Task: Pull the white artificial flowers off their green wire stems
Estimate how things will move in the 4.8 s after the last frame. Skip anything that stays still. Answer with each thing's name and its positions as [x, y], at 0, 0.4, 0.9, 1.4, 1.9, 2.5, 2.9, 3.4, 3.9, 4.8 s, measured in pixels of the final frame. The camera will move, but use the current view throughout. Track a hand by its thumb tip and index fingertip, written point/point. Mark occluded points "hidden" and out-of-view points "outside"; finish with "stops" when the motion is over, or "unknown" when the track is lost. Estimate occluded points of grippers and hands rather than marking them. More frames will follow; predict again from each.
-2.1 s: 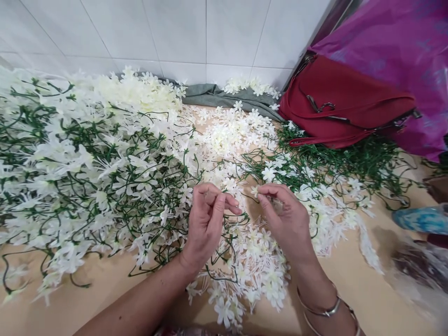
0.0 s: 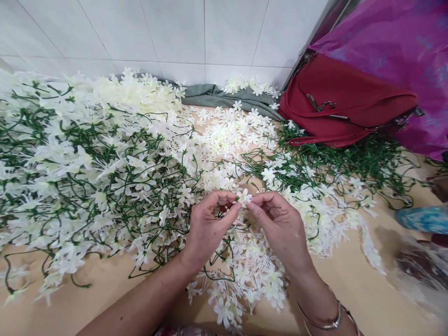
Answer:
small white artificial flower: [244, 198] [246, 198] [240, 199] [245, 203] [248, 201] [260, 199] [261, 199] [253, 205] [249, 210] [259, 198]
green wire stem: hidden hidden hidden hidden hidden hidden hidden [231, 212] [238, 209] [245, 201]
left hand: [239, 204]/[236, 201] [240, 204]/[237, 198] [235, 199]/[233, 203] [242, 206]/[243, 205] [244, 207]/[245, 208] [232, 196]/[244, 195] [230, 196]/[226, 186] [235, 201]/[233, 187] [233, 201]/[243, 203] [234, 202]/[244, 198]
right hand: [249, 203]/[253, 205] [252, 202]/[254, 204] [254, 203]/[253, 205] [247, 209]/[248, 212] [251, 204]/[254, 199] [259, 199]/[263, 203] [262, 199]/[272, 200] [253, 205]/[263, 207] [249, 210]/[255, 210] [262, 199]/[270, 199]

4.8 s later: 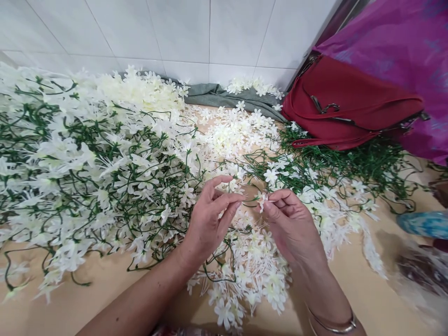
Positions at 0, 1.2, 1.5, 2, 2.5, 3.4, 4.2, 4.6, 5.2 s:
small white artificial flower: [262, 200] [257, 207] [251, 206] [247, 205] [247, 204] [248, 201] [244, 187] hidden hidden
green wire stem: [248, 203] [245, 207] [242, 209] [239, 209] [239, 207] [238, 205] [229, 190] hidden hidden
left hand: [236, 203]/[246, 199] [245, 208]/[248, 208] [243, 206]/[245, 211] [241, 206]/[243, 213] [242, 206]/[242, 214] [241, 200]/[240, 205] [227, 195]/[234, 188] [221, 210]/[235, 194] [244, 209]/[251, 198]
right hand: [265, 201]/[273, 201] [260, 206]/[267, 205] [253, 206]/[262, 207] [248, 204]/[256, 209] [248, 204]/[260, 209] [257, 201]/[256, 189] [268, 196]/[265, 192] [259, 196]/[252, 183] [264, 200]/[263, 191]

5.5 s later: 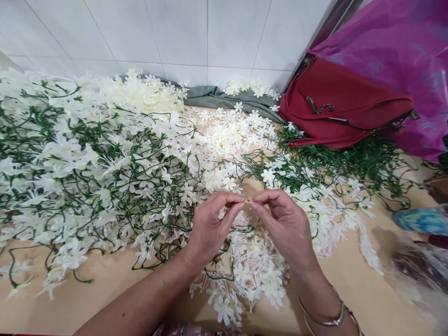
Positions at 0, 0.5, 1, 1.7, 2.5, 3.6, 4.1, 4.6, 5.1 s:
small white artificial flower: [249, 200] [267, 193] [243, 200] [242, 203] [246, 200] [231, 193] [228, 191] [236, 195] [246, 202]
left hand: [243, 205]/[247, 203] [248, 212]/[251, 201] [239, 201]/[241, 202] [244, 203]/[239, 212] [241, 201]/[240, 207] [232, 195]/[230, 187] [228, 191]/[227, 192] [236, 199]/[237, 197] [240, 207]/[252, 200]
right hand: [253, 203]/[257, 201] [269, 191]/[269, 189] [247, 205]/[250, 196] [241, 208]/[243, 203] [253, 203]/[257, 200] [260, 202]/[261, 204] [278, 194]/[275, 193] [248, 206]/[246, 207] [248, 205]/[254, 196]

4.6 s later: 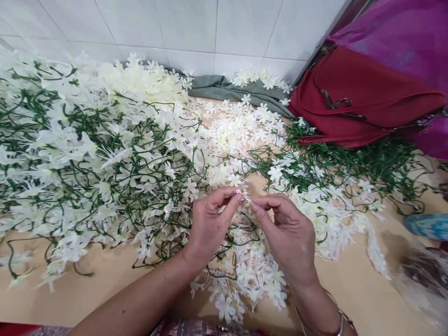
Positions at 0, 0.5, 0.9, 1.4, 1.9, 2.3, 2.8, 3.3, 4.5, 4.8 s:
small white artificial flower: [243, 193] [252, 201] [261, 199] [272, 194] [263, 204] [267, 205] [265, 207] [259, 206] stops
green wire stem: hidden hidden hidden [247, 227] [240, 216] [243, 201] [248, 206] stops
left hand: [242, 197]/[243, 195] [246, 205]/[259, 198] [245, 204]/[253, 193] [249, 213]/[248, 219] [245, 204]/[245, 204] [252, 207]/[254, 201] [252, 210]/[256, 205] [253, 212]/[255, 210] [248, 210]/[251, 211] [250, 210]/[251, 212]
right hand: [255, 205]/[254, 206] [254, 204]/[261, 194] [264, 199]/[267, 203] [270, 196]/[279, 200] [262, 202]/[265, 207] [266, 203]/[267, 202] [266, 206]/[269, 207] [260, 206]/[264, 208] [259, 204]/[260, 207] [257, 206]/[258, 208]

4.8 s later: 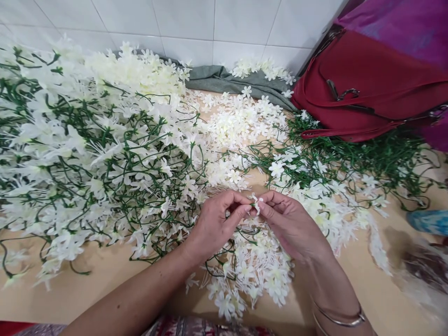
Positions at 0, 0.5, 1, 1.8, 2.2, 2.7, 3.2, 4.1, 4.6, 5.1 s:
green wire stem: [247, 205] [245, 206] [247, 208] [241, 208] [221, 200] [219, 199] [228, 205] [227, 185] [235, 189] [245, 187]
small white artificial flower: hidden hidden hidden hidden [240, 186] [238, 185] [247, 194] [255, 197] [269, 191] [275, 197]
left hand: [250, 207]/[251, 209] [251, 208]/[250, 212] [249, 207]/[249, 210] [252, 206]/[261, 195] [236, 191]/[234, 192] [235, 187]/[237, 187] [241, 198]/[245, 195] [228, 184]/[231, 162] [244, 200]/[257, 181] [236, 190]/[251, 185]
right hand: [257, 203]/[258, 206] [254, 203]/[257, 208] [256, 204]/[258, 205] [262, 205]/[262, 203] [253, 191]/[249, 186] [252, 198]/[257, 206] [243, 197]/[251, 205] [253, 198]/[259, 203] [268, 192]/[272, 196] [275, 200]/[277, 202]

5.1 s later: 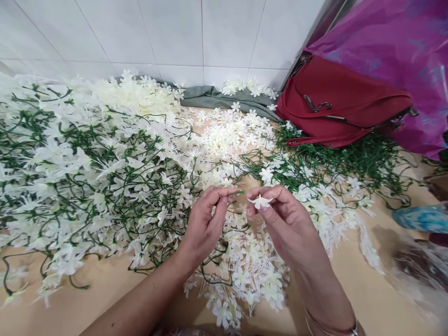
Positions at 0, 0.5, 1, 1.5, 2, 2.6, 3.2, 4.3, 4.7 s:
green wire stem: [235, 194] [231, 199] [236, 205] [233, 206] [234, 206] hidden hidden hidden hidden
small white artificial flower: [260, 202] [249, 204] [247, 205] [240, 204] [241, 202] hidden hidden hidden hidden
green wire stem: hidden hidden hidden hidden hidden hidden [263, 204] [233, 212] [233, 209]
small white artificial flower: hidden hidden hidden hidden hidden hidden hidden [269, 194] [248, 198]
left hand: [227, 197]/[240, 192] [234, 200]/[239, 200] [237, 205]/[239, 208] [234, 202]/[234, 211] [236, 202]/[238, 209] unknown
right hand: [260, 204]/[263, 206] [250, 202]/[249, 204] [245, 203]/[249, 209] [239, 201]/[242, 207] [242, 198]/[243, 203] [278, 188]/[279, 189] [271, 208]/[268, 216] [270, 196]/[273, 197] [250, 198]/[255, 195]

